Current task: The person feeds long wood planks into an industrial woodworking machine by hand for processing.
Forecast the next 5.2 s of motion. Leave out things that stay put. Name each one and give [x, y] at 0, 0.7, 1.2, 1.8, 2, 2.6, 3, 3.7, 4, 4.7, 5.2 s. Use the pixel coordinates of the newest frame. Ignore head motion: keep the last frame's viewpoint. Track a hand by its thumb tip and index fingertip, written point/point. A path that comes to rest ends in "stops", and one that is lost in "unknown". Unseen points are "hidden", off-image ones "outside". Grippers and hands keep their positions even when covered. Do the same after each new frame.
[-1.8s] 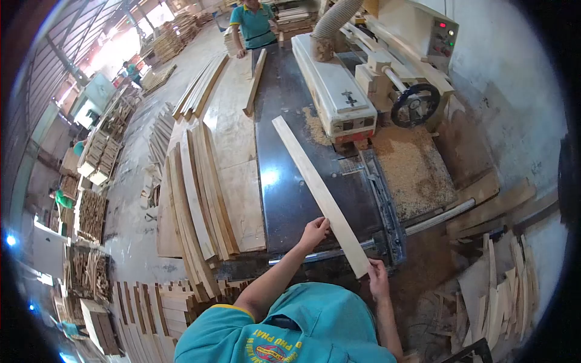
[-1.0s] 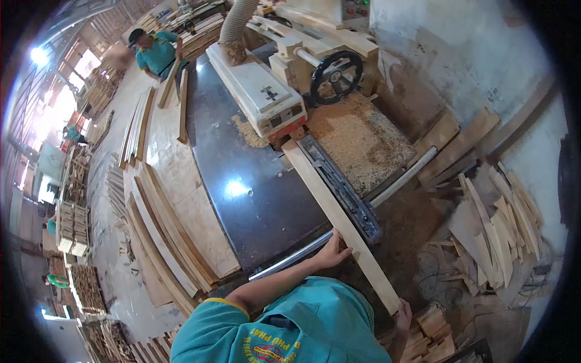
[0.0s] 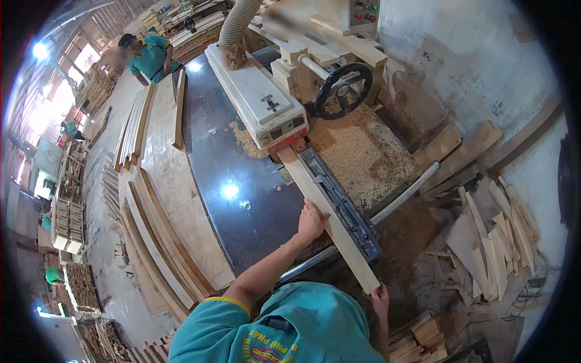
pale wood plank: [329, 218] [205, 271] [205, 271] [205, 271] [205, 271] [205, 271] [205, 271] hidden hidden hidden hidden
curved tan wood plank: hidden [142, 275] [141, 270] [152, 274] [176, 253] [246, 226] [244, 227] [278, 239] [298, 241] [337, 237] [332, 225]
left hand: [328, 214]/[306, 199] [283, 200]/[267, 190] [160, 284]/[153, 290] [154, 279]/[163, 284] [174, 254]/[183, 257] [253, 237]/[245, 234] [266, 249]/[255, 240] [291, 242]/[290, 241] [310, 254]/[304, 250] [346, 256]/[337, 241] [341, 233]/[321, 220]
right hand: [376, 287]/[376, 282] [357, 262]/[347, 269] [353, 266]/[345, 271] [339, 265]/[334, 269] [311, 274]/[307, 274] [315, 273]/[296, 277] [306, 281]/[298, 278] [360, 293]/[356, 288] [368, 304]/[367, 296] [392, 314]/[392, 307] [384, 300]/[385, 292]

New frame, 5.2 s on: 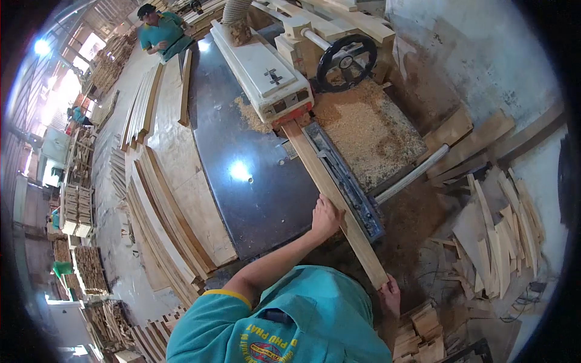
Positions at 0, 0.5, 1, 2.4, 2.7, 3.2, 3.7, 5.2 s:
curved tan wood plank: [334, 201] [323, 182] [311, 165] [282, 130] hidden hidden hidden hidden
thick uneven wood plank: [184, 87] [184, 87] [184, 87] [197, 103] [225, 142] [291, 222] [334, 232] [324, 179]
left hand: [344, 210]/[323, 196] [324, 177]/[306, 166] [296, 145]/[287, 140] [192, 133]/[202, 135] [245, 197]/[253, 198] [321, 264]/[316, 263] [354, 262]/[334, 249] [323, 172]/[301, 163]
right hand: [385, 284]/[386, 275] [368, 255]/[360, 266] [352, 242]/[342, 254] [341, 264]/[342, 270] [321, 241]/[320, 240] [363, 285]/[364, 281] [389, 305]/[389, 302] [360, 246]/[357, 249]

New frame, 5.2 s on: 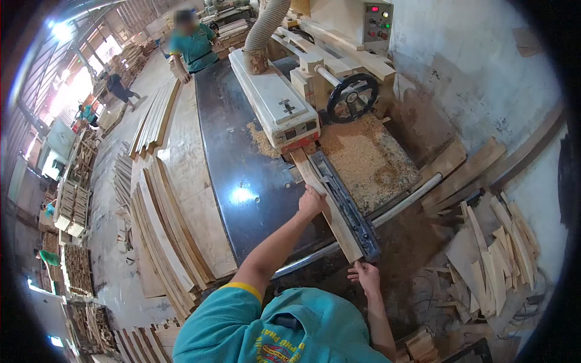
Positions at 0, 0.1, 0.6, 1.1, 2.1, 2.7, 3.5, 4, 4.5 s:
thick uneven wood plank: [325, 203] [323, 201] [211, 70] stops
golden-brown wood plank: hidden [184, 224] [184, 224] [184, 224] [196, 222] [218, 230] [306, 252] [340, 246] [341, 231]
left hand: [325, 195]/[306, 186] [322, 189]/[304, 182] [264, 222]/[272, 219] [204, 282]/[214, 280] [227, 275]/[232, 272] [272, 288]/[279, 278] [322, 273]/[309, 257] [348, 265]/[332, 243] [350, 247]/[330, 230]
right hand: [357, 263]/[354, 266] [354, 266]/[351, 268] [367, 294]/[363, 295] [347, 286]/[346, 287] [333, 285]/[332, 285] [285, 278]/[287, 265] [380, 317]/[377, 316] [387, 326]/[384, 322] [384, 316]/[382, 313]

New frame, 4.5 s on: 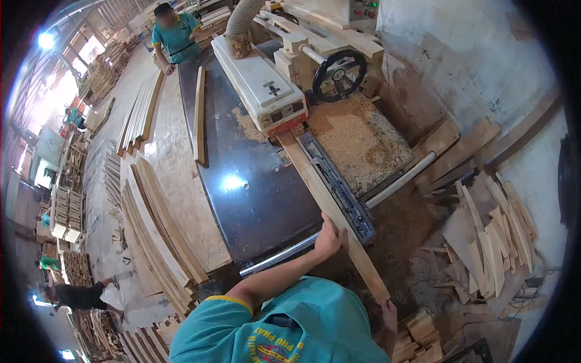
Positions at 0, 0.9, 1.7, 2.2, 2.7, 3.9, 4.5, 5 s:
thick uneven wood plank: [200, 116] [200, 116] [198, 141] [219, 183] [262, 237] [341, 223] [310, 181] [216, 220]
golden-brown wood plank: [334, 214] [295, 192] [256, 176] [256, 176] [256, 176] hidden hidden hidden
left hand: [345, 230]/[322, 214] [309, 174]/[288, 162] [199, 195]/[203, 191] [271, 237]/[277, 237] [307, 256]/[308, 263] [341, 221]/[320, 207] [317, 180]/[298, 170] [279, 190]/[267, 181]
right hand: [383, 300]/[381, 297] [355, 249]/[345, 262] [373, 268]/[358, 277] [334, 262]/[331, 264] [339, 274]/[339, 268] [380, 288]/[382, 282] [360, 251]/[352, 258] [351, 266]/[342, 273]

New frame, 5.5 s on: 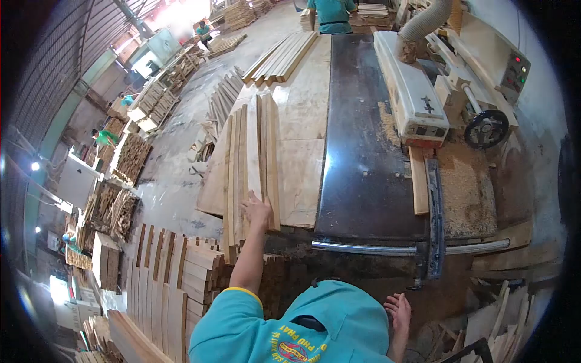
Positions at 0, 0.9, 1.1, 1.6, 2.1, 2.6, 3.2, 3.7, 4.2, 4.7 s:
whitish wood plank: [254, 154] [357, 182] [371, 188] [398, 215] [422, 253] [436, 242] [439, 209] [434, 197] [416, 172] [416, 172]
left hand: [266, 197]/[249, 188] [342, 229]/[362, 231] [372, 247]/[367, 240] [389, 239]/[383, 234] [410, 272]/[412, 252] [423, 260]/[415, 238] [425, 212]/[414, 190] [422, 184]/[409, 164] [313, 215]/[316, 217] [270, 221]/[278, 222]
right hand: [405, 294]/[395, 295] [387, 277]/[383, 273] [377, 278]/[378, 266] [399, 300]/[403, 292] [401, 346]/[402, 340] [406, 338]/[412, 331] [417, 294]/[413, 292] [424, 262]/[408, 268] [410, 281]/[396, 286] [402, 276]/[390, 282]

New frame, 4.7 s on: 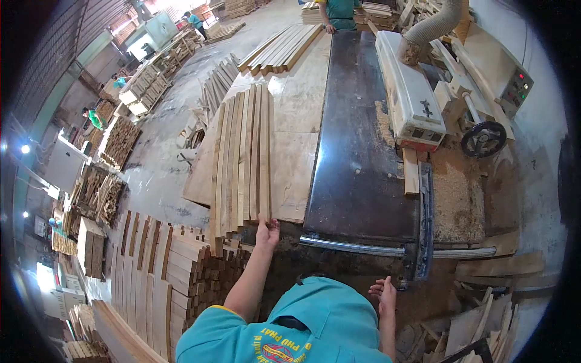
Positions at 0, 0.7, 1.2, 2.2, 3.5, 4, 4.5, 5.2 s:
light grained wood plank: [264, 152] [303, 178] [344, 180] [404, 253] [418, 218] [417, 193] stops
light smooth wood plank: [254, 154] [254, 154] [254, 154] [254, 154] [254, 154] [254, 154] [254, 154] [282, 161]
left hand: [259, 214]/[267, 215] [321, 251]/[323, 249] [338, 261]/[338, 259] [397, 277]/[400, 254] [416, 208]/[406, 186] [393, 205]/[390, 199] [276, 212]/[278, 216] [290, 222]/[294, 222]
right hand: [390, 276]/[378, 282] [354, 260]/[348, 262] [347, 264]/[349, 256] [387, 347]/[385, 343] [409, 287]/[405, 288] [397, 284]/[388, 288] [386, 273]/[377, 279] [378, 271]/[370, 278]

